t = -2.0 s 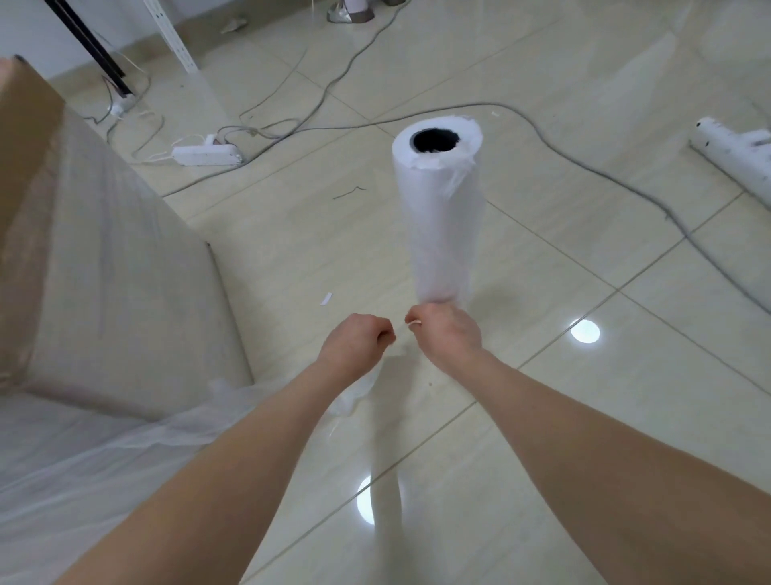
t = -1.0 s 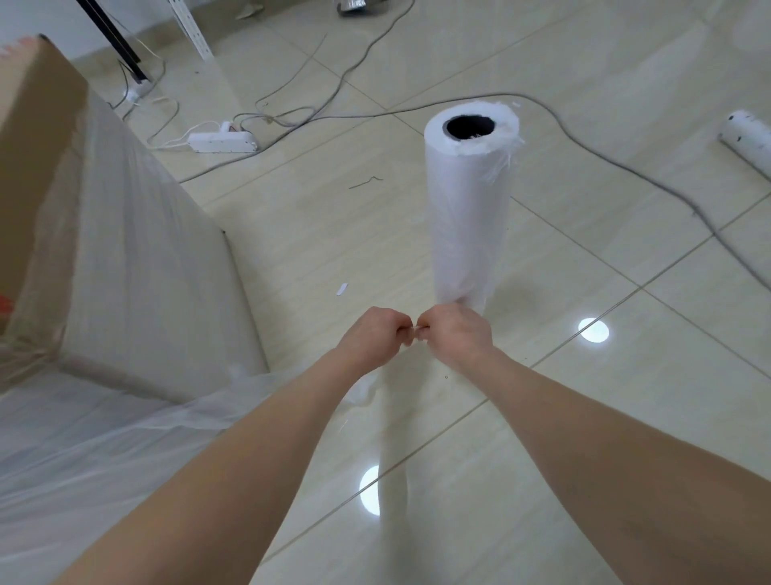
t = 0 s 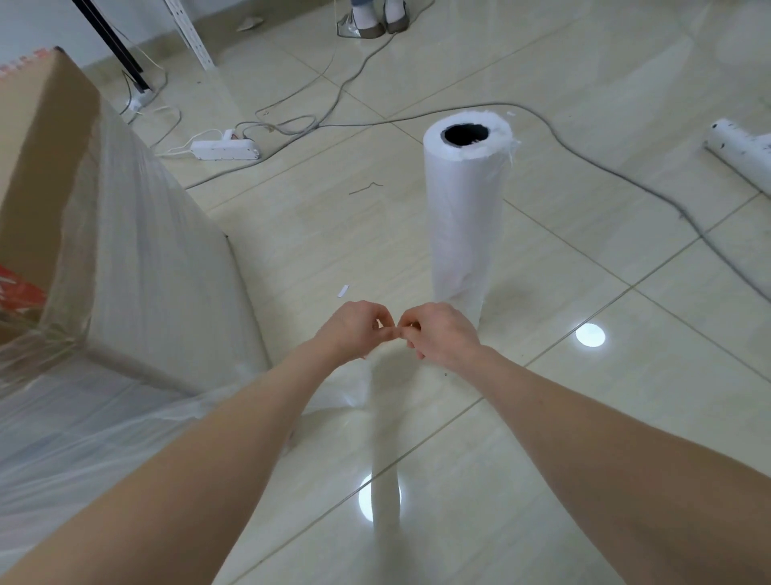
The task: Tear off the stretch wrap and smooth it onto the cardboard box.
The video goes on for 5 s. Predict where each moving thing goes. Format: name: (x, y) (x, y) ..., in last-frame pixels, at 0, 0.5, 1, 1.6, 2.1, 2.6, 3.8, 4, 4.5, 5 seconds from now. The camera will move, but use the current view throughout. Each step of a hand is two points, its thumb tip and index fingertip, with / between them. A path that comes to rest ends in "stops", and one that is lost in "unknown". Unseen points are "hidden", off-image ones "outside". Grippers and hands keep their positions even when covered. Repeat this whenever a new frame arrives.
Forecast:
clear stretch wrap sheet: (343, 386) (347, 384) (338, 387) (328, 374) (308, 372) hidden (304, 401) (304, 401) (304, 401) (242, 442)
left hand: (401, 327)/(391, 333) (408, 320)/(404, 331) (401, 339)/(399, 331) (353, 304)/(365, 307) (359, 198)/(365, 190) (383, 119)/(379, 135) (457, 37)/(448, 62) (423, 54)/(411, 77) (342, 241)/(320, 245) (309, 344)/(294, 323)
right hand: (400, 326)/(398, 335) (428, 321)/(422, 335) (411, 329)/(404, 336) (410, 352)/(425, 362) (399, 348)/(400, 344) (427, 124)/(437, 152) (471, 36)/(465, 48) (457, 20)/(445, 20) (362, 186)/(335, 192) (328, 314)/(310, 308)

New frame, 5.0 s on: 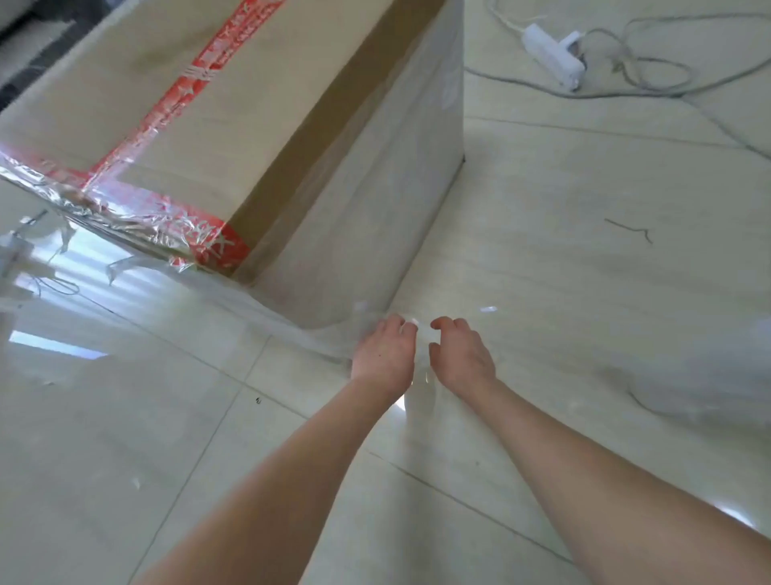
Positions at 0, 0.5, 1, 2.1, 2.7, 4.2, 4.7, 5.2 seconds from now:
clear stretch wrap sheet: (331, 334) (305, 320) (363, 310) (360, 263) (384, 255) (359, 257) (363, 240) (352, 234)
left hand: (400, 352)/(410, 322) (365, 333)/(373, 318) (380, 263)/(375, 266) (361, 195)/(356, 206) (460, 198)/(449, 153) (380, 162)/(371, 185) (405, 128)/(383, 144) (468, 134)/(479, 77)
right hand: (437, 342)/(435, 318) (415, 317)/(416, 318) (389, 304)/(398, 259) (395, 219)/(401, 230) (446, 136)/(445, 186) (458, 193)/(456, 209) (474, 165)/(467, 192) (467, 162)/(461, 179)

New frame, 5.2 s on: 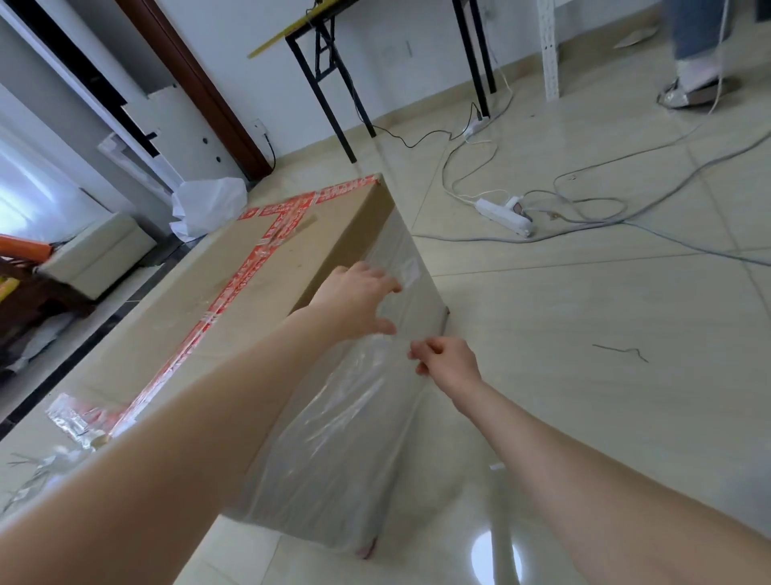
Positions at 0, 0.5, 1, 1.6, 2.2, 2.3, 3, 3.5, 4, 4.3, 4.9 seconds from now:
clear stretch wrap sheet: (343, 410) (350, 420) (352, 405) (345, 407) (356, 398) (357, 397) (354, 400) (352, 402) (350, 398) (347, 395) (347, 421)
left hand: (398, 327)/(401, 282) (413, 369)/(424, 343) (399, 333)/(386, 327) (374, 321)/(371, 319) (382, 320)/(375, 319) (384, 321)/(377, 319) (381, 325)/(373, 318) (377, 325)/(369, 317) (376, 326)/(368, 317) (374, 320)/(370, 314) (378, 394)/(398, 368)
right hand: (412, 342)/(408, 359) (410, 343)/(410, 359) (425, 375)/(430, 375) (416, 376)/(418, 379) (436, 376)/(438, 383) (441, 379)/(444, 386) (443, 379)/(438, 380) (450, 381)/(445, 377) (436, 380)/(432, 381) (423, 367)/(422, 367) (401, 365)/(420, 358)

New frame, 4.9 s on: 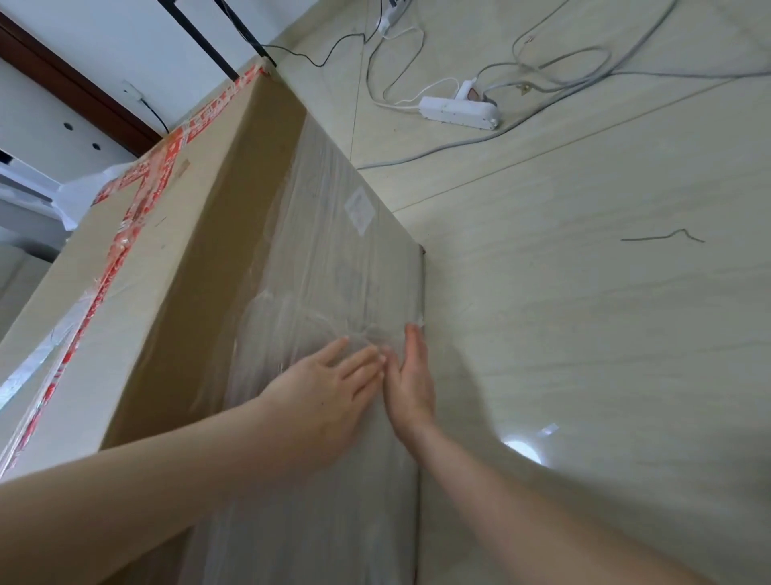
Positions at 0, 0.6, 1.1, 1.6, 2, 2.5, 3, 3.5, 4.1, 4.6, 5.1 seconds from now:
clear stretch wrap sheet: (331, 452) (329, 408) (326, 403) (339, 420) (341, 463) (334, 406) (337, 407) (339, 410) (343, 415) (352, 419) (354, 420)
left hand: (365, 406)/(382, 354) (335, 354)/(348, 288) (350, 300)/(353, 245) (372, 338)/(387, 284) (363, 401)/(375, 346) (339, 344)/(351, 291) (363, 329)/(381, 284) (380, 334)/(389, 302) (395, 334)/(408, 314) (403, 345)/(414, 326) (402, 340)/(404, 320)
right hand: (385, 345)/(408, 324) (377, 314)/(397, 303) (422, 285)/(436, 288) (416, 306)/(435, 292) (379, 361)/(398, 338) (384, 306)/(403, 297) (401, 310)/(422, 305) (400, 317)/(398, 329) (405, 314)/(410, 309) (410, 309)/(422, 297) (423, 334)/(422, 321)

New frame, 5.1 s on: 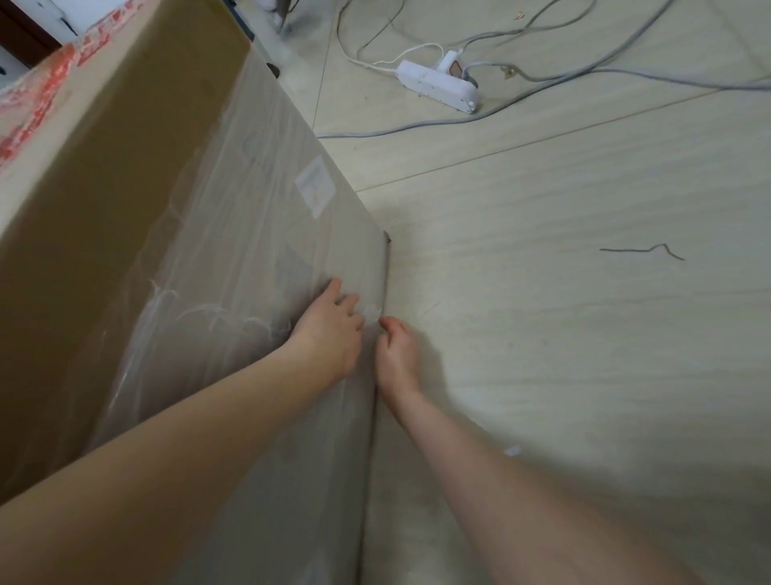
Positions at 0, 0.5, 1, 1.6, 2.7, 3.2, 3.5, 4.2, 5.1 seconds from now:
clear stretch wrap sheet: (295, 434) (299, 434) (300, 429) (300, 419) (274, 410) (272, 405) (266, 416) (246, 441) (270, 442)
left hand: (358, 345)/(361, 319) (355, 345)/(360, 321) (360, 348)/(367, 310) (360, 325)/(365, 297) (290, 350)/(312, 288) (311, 304)/(329, 252) (276, 353)/(300, 290) (267, 362)/(284, 277) (309, 380)/(329, 303)
right hand: (382, 336)/(381, 320) (372, 312)/(370, 310) (390, 286)/(385, 279) (387, 325)/(388, 299) (348, 286)/(369, 283) (360, 274)/(384, 271) (329, 275)/(352, 262) (290, 301)/(325, 275) (358, 289)/(384, 282)

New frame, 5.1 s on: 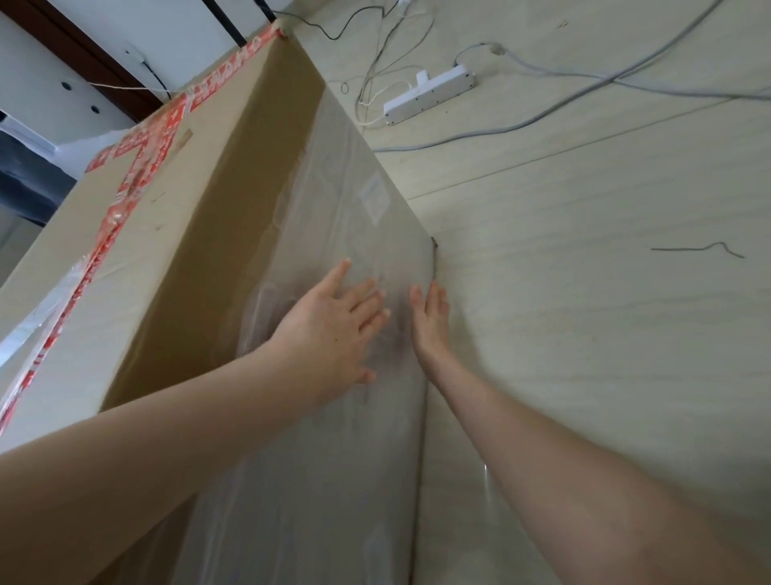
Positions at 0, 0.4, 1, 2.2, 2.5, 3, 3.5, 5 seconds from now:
clear stretch wrap sheet: (337, 422) (332, 424) (336, 407) (331, 387) (324, 400) (329, 393) (333, 411) (343, 414)
left hand: (376, 365)/(390, 300) (355, 373)/(371, 308) (367, 343)/(377, 276) (351, 298)/(357, 231) (333, 322)/(345, 263) (345, 316)/(352, 250) (371, 339)/(383, 280) (375, 320)/(386, 277)
right hand: (411, 290)/(433, 284) (397, 300)/(421, 295) (420, 266)/(444, 264) (387, 271)/(414, 261) (346, 281)/(375, 263) (367, 250)/(391, 244) (395, 287)/(419, 280) (436, 296)/(453, 293)

